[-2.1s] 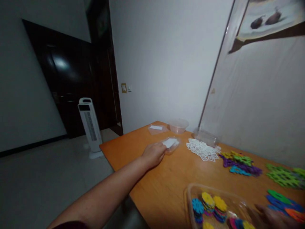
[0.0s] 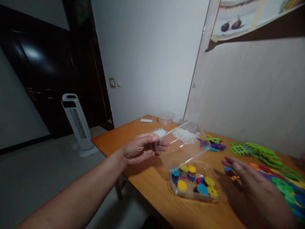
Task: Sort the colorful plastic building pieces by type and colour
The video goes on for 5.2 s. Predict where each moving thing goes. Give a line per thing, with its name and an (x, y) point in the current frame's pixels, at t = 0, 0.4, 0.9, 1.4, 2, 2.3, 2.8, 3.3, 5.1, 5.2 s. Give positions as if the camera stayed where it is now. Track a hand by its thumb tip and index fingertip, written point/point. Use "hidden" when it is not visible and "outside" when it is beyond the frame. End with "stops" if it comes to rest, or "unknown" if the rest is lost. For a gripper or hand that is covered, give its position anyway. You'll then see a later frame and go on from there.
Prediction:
plain clear rectangular lid: (183, 144) (204, 169) (196, 175) (195, 176) (195, 176) (194, 175) (195, 175) (195, 175) (198, 178) (198, 178)
left hand: (159, 139)/(160, 141) (181, 152)/(179, 154) (169, 155)/(168, 158) (173, 157)/(173, 166) (176, 161)/(177, 161) (176, 161)/(177, 161) (176, 161)/(175, 161) (174, 162)/(174, 162) (176, 159)/(175, 154) (182, 161)/(180, 152)

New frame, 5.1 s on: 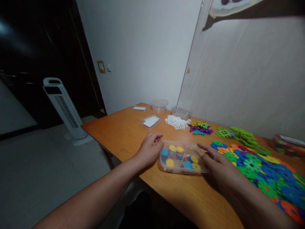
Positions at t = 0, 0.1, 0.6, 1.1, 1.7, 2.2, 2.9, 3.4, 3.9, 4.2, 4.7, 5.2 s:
plain clear rectangular lid: (183, 156) (184, 156) (184, 155) (184, 155) (186, 156) (184, 157) (183, 157) (179, 154) stops
clear tub of stacked colorful discs: (182, 160) (182, 160) (184, 160) (184, 160) (186, 160) (184, 161) (180, 160) (175, 157) stops
left hand: (165, 141)/(165, 137) (170, 142)/(169, 135) (190, 175)/(182, 147) (188, 174)/(180, 145) (182, 176)/(184, 145) (185, 158)/(185, 140) (169, 130)/(169, 137) (171, 136)/(171, 139) (171, 136)/(170, 139) (171, 136)/(170, 140) (171, 137)/(168, 140) (169, 140)/(169, 141)
right hand: (199, 154)/(196, 146) (199, 154)/(196, 146) (199, 152)/(195, 145) (200, 152)/(195, 145) (200, 154)/(196, 149) (202, 156)/(198, 152) (193, 169)/(192, 144) (181, 169)/(172, 142) (179, 163)/(172, 142) (178, 166)/(170, 143) stops

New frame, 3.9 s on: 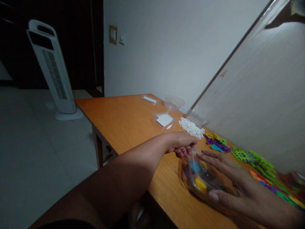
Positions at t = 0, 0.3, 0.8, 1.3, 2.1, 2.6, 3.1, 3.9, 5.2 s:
left hand: (197, 147)/(195, 150) (197, 148)/(195, 152) (198, 149)/(194, 152) (195, 152)/(195, 154) (195, 158)/(194, 156) (196, 157)/(195, 154) (195, 157)/(196, 154) (194, 157)/(196, 153) (189, 154)/(193, 151)
right hand: (211, 191)/(201, 157) (210, 195)/(200, 159) (211, 197)/(200, 160) (210, 197)/(200, 161) (209, 198)/(198, 162) (206, 198)/(197, 160) (205, 200)/(199, 163) (204, 200)/(199, 167) (231, 169)/(228, 176)

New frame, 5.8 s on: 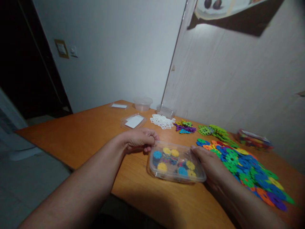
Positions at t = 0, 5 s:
plain clear rectangular lid: (176, 162) (133, 129)
clear lid with red and white label: (119, 106) (166, 138)
left hand: (158, 146)/(158, 143) (157, 143)/(153, 128)
right hand: (190, 148)/(191, 154) (200, 166)/(191, 157)

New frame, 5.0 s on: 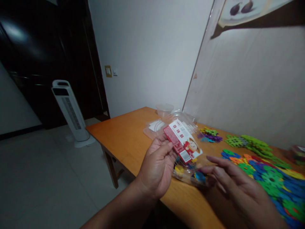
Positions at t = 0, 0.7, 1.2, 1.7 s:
clear lid with red and white label: (182, 140) (197, 162) (195, 163) (193, 164)
left hand: (174, 143)/(172, 131) (168, 139)/(169, 141) (174, 145)/(177, 143) (176, 149)/(176, 142)
right hand: (215, 169)/(209, 162) (220, 164)/(221, 167) (216, 164)/(210, 156) (212, 166)/(209, 156)

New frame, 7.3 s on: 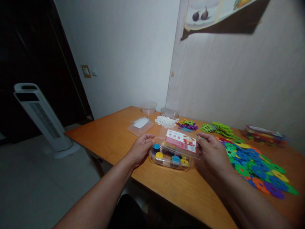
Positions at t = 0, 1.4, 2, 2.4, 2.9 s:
left hand: (157, 143)/(154, 138) (152, 138)/(152, 141) (150, 137)/(150, 137) (150, 135)/(151, 135) (142, 131)/(146, 134)

